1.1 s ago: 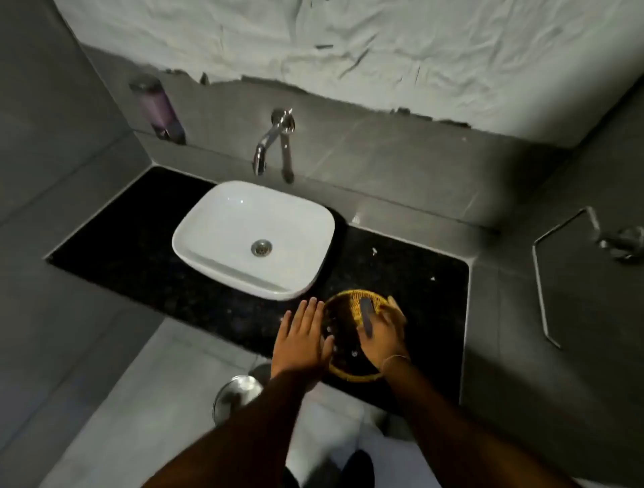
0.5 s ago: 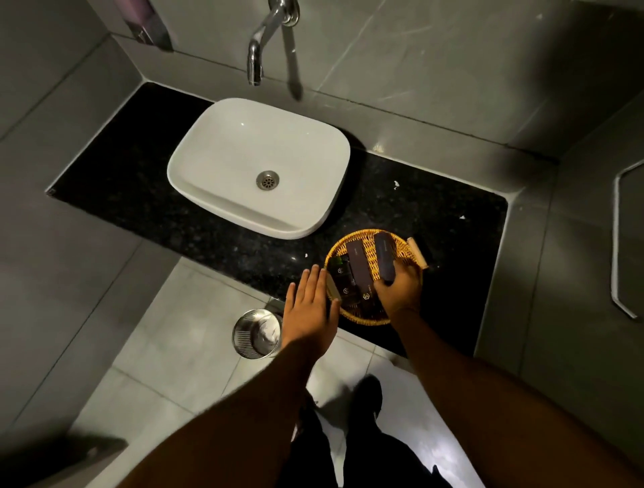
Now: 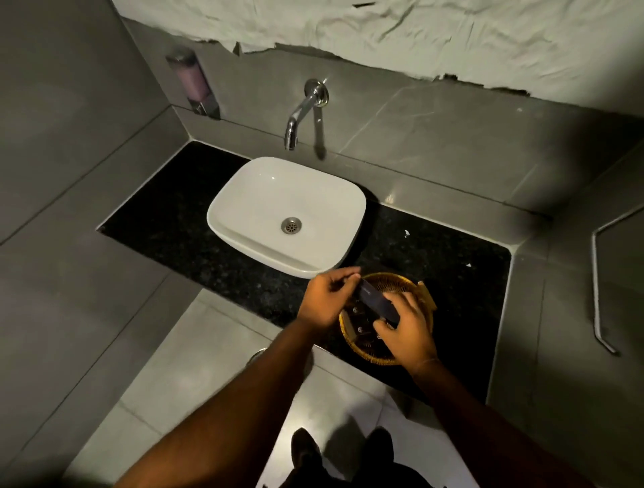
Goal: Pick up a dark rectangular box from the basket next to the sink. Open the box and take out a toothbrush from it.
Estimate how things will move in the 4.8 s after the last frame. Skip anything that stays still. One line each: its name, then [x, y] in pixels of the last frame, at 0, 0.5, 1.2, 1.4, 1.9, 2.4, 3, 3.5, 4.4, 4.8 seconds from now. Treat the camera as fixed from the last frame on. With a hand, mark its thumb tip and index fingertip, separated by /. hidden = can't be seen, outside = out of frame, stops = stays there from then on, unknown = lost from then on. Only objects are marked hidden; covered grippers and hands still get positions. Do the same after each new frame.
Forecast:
dark rectangular box: [378, 302] [351, 299] [341, 295] [343, 289] [340, 310] [334, 302] [332, 303] [321, 287] [289, 341] [278, 346]
small toothpaste tube with red cap: hidden hidden hidden hidden hidden hidden [358, 336] [350, 326] [333, 309] [340, 298]
left hand: [353, 278]/[356, 271] [321, 285]/[330, 285] [306, 288]/[313, 287] [303, 284]/[316, 277] [309, 332]/[321, 310] [319, 298]/[315, 275] [323, 284]/[320, 268] [319, 266]/[310, 255] [279, 365]/[293, 347] [278, 362]/[283, 356]
right hand: [376, 325]/[381, 302] [335, 303]/[342, 285] [332, 305]/[335, 283] [333, 298]/[337, 285] [366, 285]/[360, 294] [351, 314]/[338, 323] [353, 308]/[339, 317] [347, 304]/[333, 317] [326, 300]/[326, 301] [337, 285]/[339, 296]

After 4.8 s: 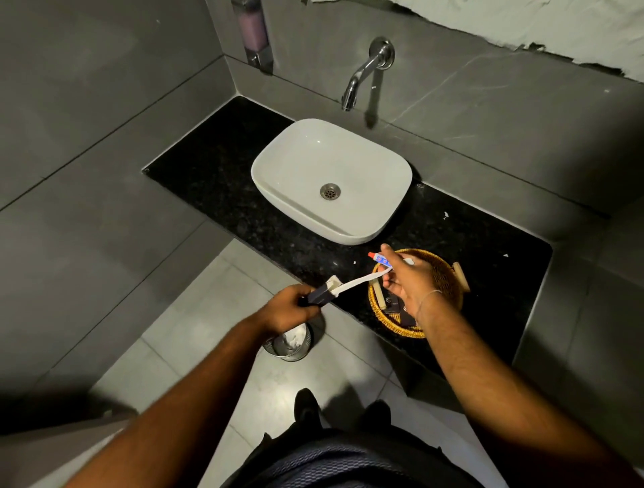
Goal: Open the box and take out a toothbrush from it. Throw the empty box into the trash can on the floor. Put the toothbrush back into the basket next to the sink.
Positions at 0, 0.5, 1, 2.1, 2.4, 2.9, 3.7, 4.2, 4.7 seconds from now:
dark rectangular box: [314, 298] [255, 330] hidden hidden hidden hidden hidden hidden hidden
white toothbrush: [370, 277] [353, 286] [342, 290] [430, 274] [459, 258] [439, 280] [430, 289] stops
small toothpaste tube with red cap: [382, 261] [367, 274] [360, 282] [442, 264] [428, 241] [410, 245] [403, 262] [422, 274] [446, 291]
left hand: [313, 313]/[317, 308] [260, 332]/[257, 327] [253, 334]/[248, 327] [436, 263]/[445, 256] [418, 239]/[423, 231] [401, 241]/[403, 237] [393, 256]/[394, 253] [418, 261]/[416, 266] [410, 264]/[407, 263]
right hand: [381, 248]/[382, 259] [367, 264]/[366, 271] [362, 272]/[359, 279] [447, 254]/[452, 256] [463, 260]/[477, 253] [436, 264]/[435, 265] [426, 268]/[424, 270] [423, 286]/[422, 278] [443, 290]/[439, 302]

